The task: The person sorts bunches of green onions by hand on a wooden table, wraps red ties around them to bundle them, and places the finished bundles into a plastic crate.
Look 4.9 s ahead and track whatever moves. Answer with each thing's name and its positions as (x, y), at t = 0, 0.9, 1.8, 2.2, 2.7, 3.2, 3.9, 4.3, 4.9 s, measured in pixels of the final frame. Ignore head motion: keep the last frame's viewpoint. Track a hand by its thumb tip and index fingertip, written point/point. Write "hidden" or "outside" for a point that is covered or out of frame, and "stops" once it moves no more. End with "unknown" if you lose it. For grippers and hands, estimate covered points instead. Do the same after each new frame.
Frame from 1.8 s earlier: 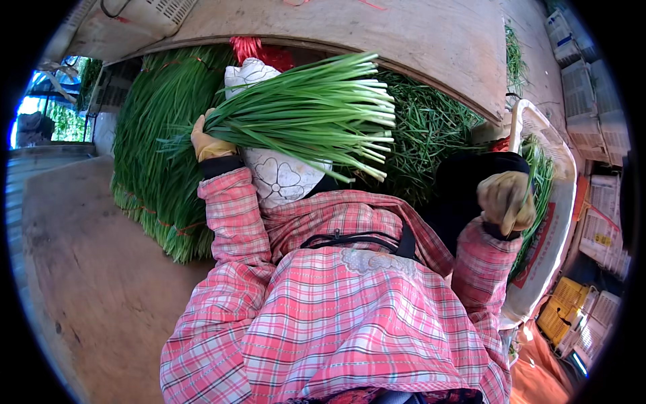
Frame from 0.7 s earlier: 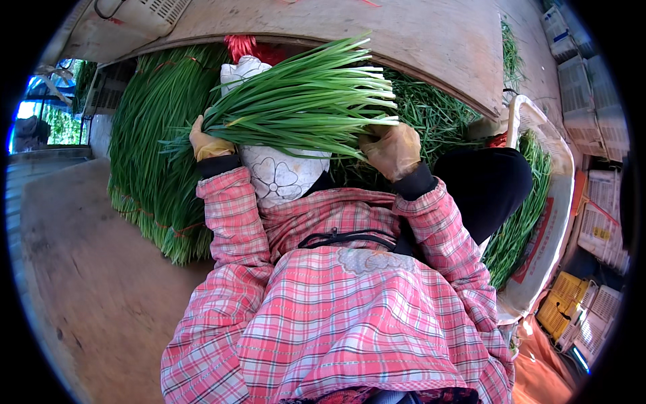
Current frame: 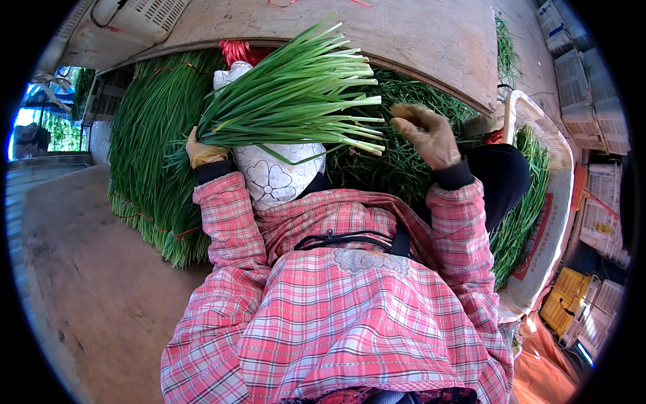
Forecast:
right hand: (394, 125)/(396, 111) (417, 133)/(423, 135) (388, 139)/(382, 127) (350, 145)/(339, 144) (472, 131)/(465, 130) (324, 154)/(332, 127) (433, 146)/(436, 141) (343, 122)/(360, 122) (455, 144)/(455, 142)

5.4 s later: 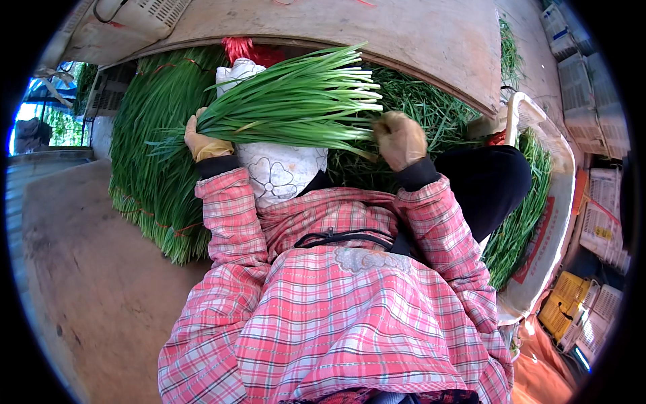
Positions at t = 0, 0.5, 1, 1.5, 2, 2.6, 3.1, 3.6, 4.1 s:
right hand: (376, 125)/(381, 125) (385, 132)/(394, 111) (418, 146)/(424, 127) (416, 138)/(417, 136) (389, 168)/(397, 171) (383, 152)/(388, 151) (359, 160)/(366, 148) (374, 153)/(378, 151) (384, 158)/(391, 141)

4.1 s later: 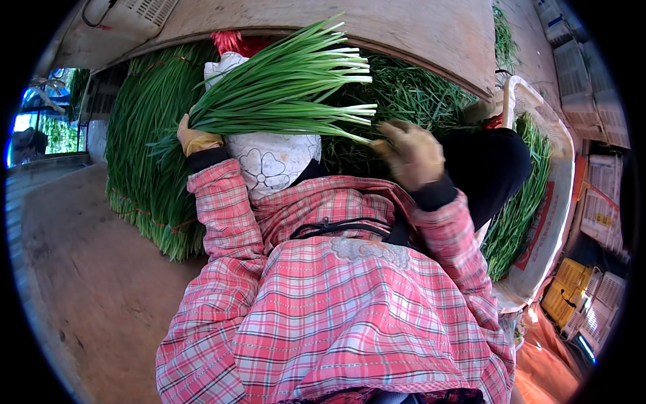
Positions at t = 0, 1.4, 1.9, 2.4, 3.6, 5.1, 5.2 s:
right hand: (378, 143)/(385, 125) (376, 117)/(366, 130) (356, 141)/(360, 132) (417, 113)/(414, 118) (435, 109)/(443, 107) (449, 90)/(443, 90) (457, 88)/(451, 87)

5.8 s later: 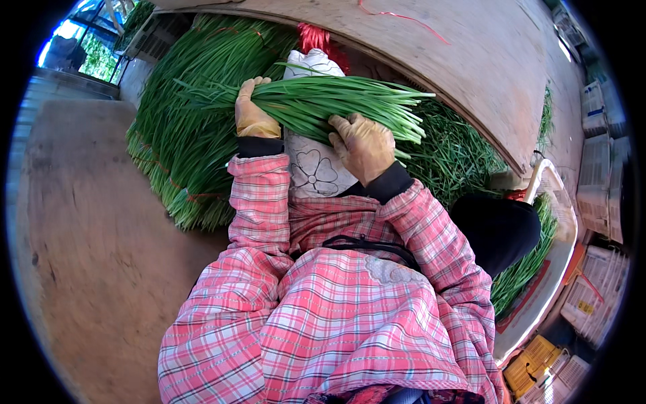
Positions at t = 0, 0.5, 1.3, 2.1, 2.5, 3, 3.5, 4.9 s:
bunch of green onions: (328, 106) (318, 108) (320, 112) (333, 113) (332, 121) (333, 132) (332, 140) (330, 134)
left hand: (249, 82)/(255, 79) (250, 77)/(256, 76) (250, 82)/(255, 78) (243, 85)/(251, 81) (242, 88)/(251, 88) (239, 86)/(243, 101) (238, 91)/(246, 103) (237, 96)/(250, 99)
right hand: (335, 140)/(334, 126) (334, 135)/(334, 129) (367, 121)/(364, 115) (426, 150)/(436, 138) (421, 187)/(426, 186) (401, 146)/(399, 133) (461, 173)/(469, 167) (384, 163)/(383, 148)

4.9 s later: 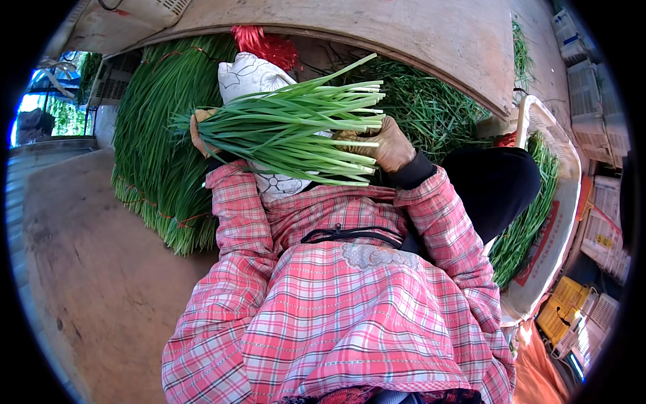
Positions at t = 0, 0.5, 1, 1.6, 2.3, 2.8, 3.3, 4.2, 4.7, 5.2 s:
bunch of green onions: (293, 126) (294, 127) (292, 126) (292, 123) (294, 122) (296, 123) (296, 124) (294, 126) (259, 144) (403, 83)
left hand: (192, 119)/(204, 118) (194, 117)/(204, 128) (193, 116)/(205, 120) (193, 121)/(205, 113) (199, 116)/(207, 110) (200, 112)/(207, 111) (200, 116)/(205, 111) (196, 116)/(206, 118) (159, 95)/(172, 109) outside
right hand: (341, 145)/(338, 130) (447, 124)/(451, 120) (348, 138)/(340, 126) (338, 131)/(331, 114) (333, 144)/(316, 123) (314, 126)/(307, 109) (389, 133)/(385, 125) (358, 124)/(356, 115) (388, 148)/(396, 84) (428, 132)/(360, 77)

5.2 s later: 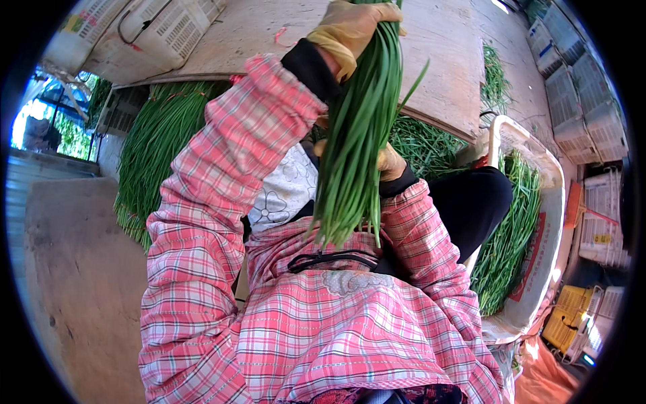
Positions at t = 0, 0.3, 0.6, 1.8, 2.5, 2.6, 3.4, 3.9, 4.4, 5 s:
bunch of green onions: (361, 121) (422, 122) (400, 124) (391, 124) (303, 118) (300, 120) (308, 129) (311, 132) (313, 130) (319, 128)
left hand: (401, 10)/(400, 22) (333, 65)/(352, 66) (361, 168)/(385, 173) (374, 196)/(380, 190) (249, 214)/(252, 201) (247, 214)/(250, 200) (255, 210)/(263, 188) (256, 210)/(262, 191) (254, 208)/(258, 195) (257, 210)/(264, 186)
right hand: (382, 157)/(331, 120) (438, 150)/(391, 113) (413, 129)/(396, 130) (393, 151)/(385, 149) (458, 136)/(457, 133) (455, 130)/(457, 122) (327, 88)/(325, 94) (325, 119)/(326, 124) (421, 145)/(423, 143) (384, 80)/(387, 78)

